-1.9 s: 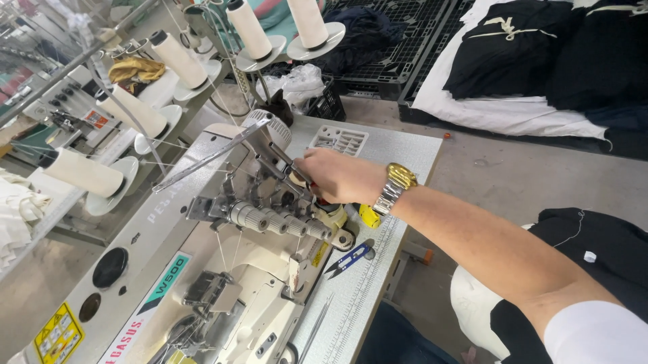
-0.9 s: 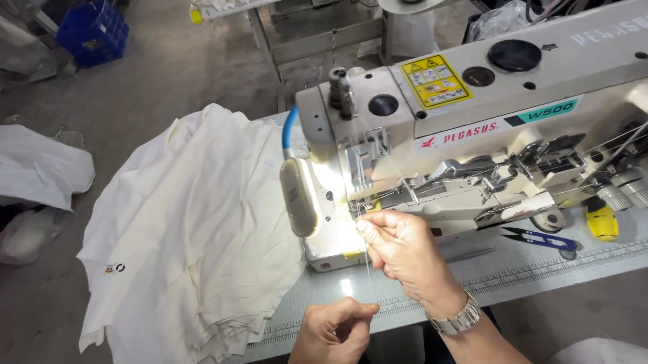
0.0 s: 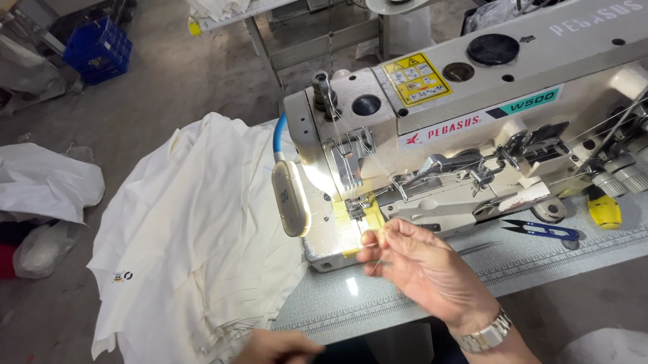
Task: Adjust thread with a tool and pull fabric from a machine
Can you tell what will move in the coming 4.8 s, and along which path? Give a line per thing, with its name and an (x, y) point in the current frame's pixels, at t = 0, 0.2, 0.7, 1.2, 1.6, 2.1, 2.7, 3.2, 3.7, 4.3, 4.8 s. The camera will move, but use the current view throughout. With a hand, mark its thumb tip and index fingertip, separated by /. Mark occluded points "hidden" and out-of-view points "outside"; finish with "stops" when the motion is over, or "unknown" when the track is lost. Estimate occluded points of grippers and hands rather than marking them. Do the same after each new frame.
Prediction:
blue thread snips: (542, 230) (542, 230) (542, 230) (542, 230) (523, 234) (450, 324) (398, 261) (398, 253) (420, 232) (384, 266) (379, 264)
white sewing thread: (377, 263) (375, 248) (364, 230) (422, 333) (366, 244) (371, 223) (379, 233) (376, 234) (371, 226) stops
left hand: (301, 353)/(316, 351) (190, 291)/(201, 282) (385, 286)/(393, 275) (381, 272)/(395, 279) (385, 277)/(379, 290) (380, 245)/(379, 247) (383, 250)/(382, 250) (376, 252)/(379, 250) (368, 229)/(366, 233) (366, 230)/(368, 232) (364, 235)/(368, 238)
right hand: (385, 238)/(387, 249) (393, 262)/(388, 267) (400, 294)/(396, 299) (453, 307)/(452, 317) (555, 252)/(531, 221) (455, 299)/(434, 315) (400, 246)/(395, 277) (371, 267)/(358, 246) (405, 232)/(408, 225) (382, 246)/(367, 270) (377, 241)/(363, 267)

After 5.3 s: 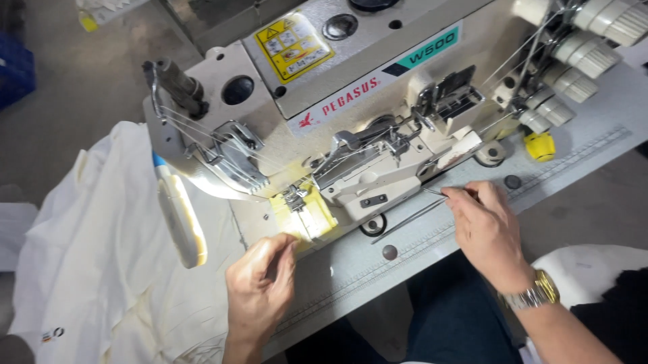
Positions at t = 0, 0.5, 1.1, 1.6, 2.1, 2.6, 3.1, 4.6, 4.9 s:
blue thread snips: (439, 191) (458, 196) stops
long metal tweezers: (408, 219) (408, 219) (451, 267) (334, 269) (326, 271) (327, 265) (342, 252) (343, 216) (346, 221)
white sewing thread: (297, 233) (269, 234) (269, 227) (272, 220) (266, 224) (266, 223) (270, 223) (292, 197) (295, 199)
left hand: (294, 248)/(299, 245) (263, 245)/(270, 247) (266, 234)/(275, 231) (266, 225)/(272, 220) (266, 230)/(270, 224) (266, 229)/(272, 222) (266, 236)/(272, 222) (285, 198)/(278, 205) (283, 200)/(275, 213)
right hand: (450, 206)/(443, 192) (430, 223)/(409, 230) (406, 271)/(409, 263) (286, 269)/(283, 252) (279, 272)/(277, 253) (280, 263)/(276, 246) (299, 249)/(297, 235) (307, 212)/(308, 203) (309, 213)/(309, 206)

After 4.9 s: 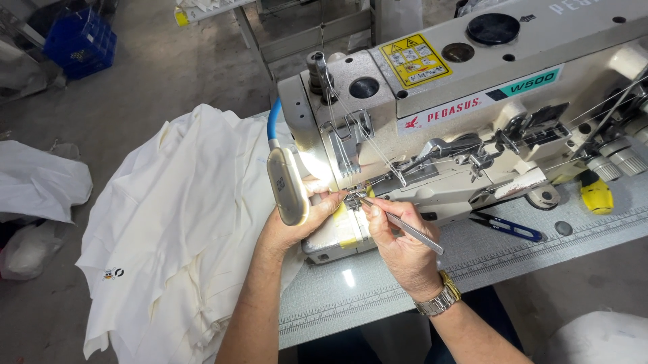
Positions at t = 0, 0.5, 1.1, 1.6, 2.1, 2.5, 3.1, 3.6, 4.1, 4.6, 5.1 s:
long metal tweezers: (402, 224) (401, 226) (398, 228) (404, 219) (404, 215) (404, 218) (404, 219) (402, 220) (404, 220) (411, 210) (410, 213)
left hand: (343, 195)/(332, 206) (343, 195)/(330, 207) (343, 198)/(330, 208) (342, 199)/(329, 207) (340, 196)/(329, 209) (340, 197)/(328, 209) (342, 196)/(329, 209) (341, 197)/(330, 209) (342, 197)/(329, 209) (342, 197)/(329, 208) (342, 195)/(317, 215)

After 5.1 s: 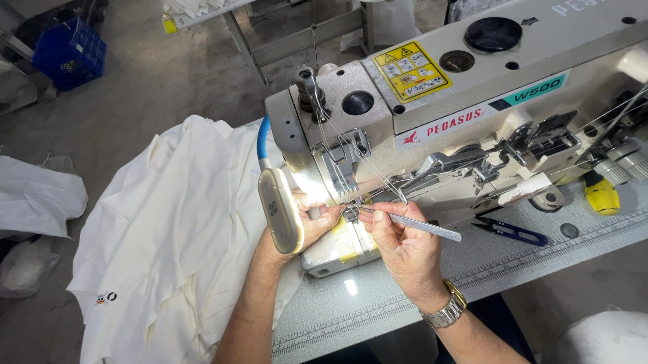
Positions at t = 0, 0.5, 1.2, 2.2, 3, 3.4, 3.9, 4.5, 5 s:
long metal tweezers: (410, 222) (408, 227) (399, 233) (396, 235) (394, 236) (397, 234) (392, 237) (446, 286) (432, 302)
white sewing thread: (356, 207) (358, 206) (353, 206) (353, 206) (353, 205) (353, 205) (351, 206) (359, 260) (370, 281)
left hand: (340, 205)/(314, 227) (340, 205)/(316, 227) (341, 210)/(314, 225) (341, 209)/(317, 224) (339, 207)/(313, 216) (340, 207)/(310, 219) (342, 204)/(312, 218) (365, 284)/(360, 258) (379, 323)/(377, 329)
right hand: (376, 218)/(376, 210) (374, 220)/(373, 210) (366, 223)/(368, 210) (365, 220)/(367, 208) (362, 220)/(365, 208) (363, 219)/(365, 208) (360, 219)/(362, 208) (399, 277)/(395, 272) (406, 318)/(405, 323)

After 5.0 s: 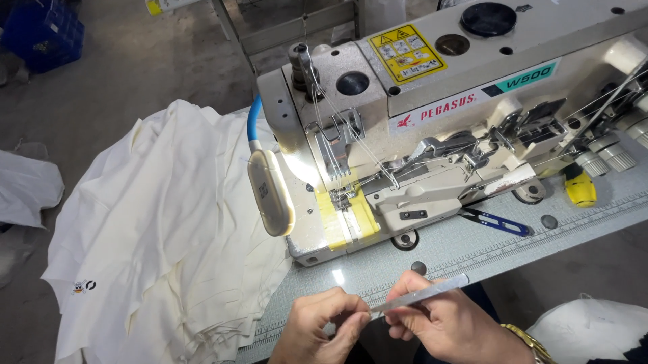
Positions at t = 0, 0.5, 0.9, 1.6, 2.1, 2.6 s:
long metal tweezers: (420, 294) (430, 268) (374, 250) (394, 240) (403, 244) (421, 254)
white sewing thread: (359, 273) (359, 255) (350, 232) (351, 223) (354, 233) hidden
left hand: (368, 314)/(365, 320) (380, 302)/(379, 298) (381, 343)/(383, 342) (348, 273)/(353, 285) (339, 221)/(339, 227) (389, 256)/(402, 247)
right hand: (394, 309)/(393, 314) (410, 258)/(389, 247) (351, 253)/(342, 257) (357, 240)/(354, 229) (368, 242)/(359, 238) (405, 263)/(392, 273)

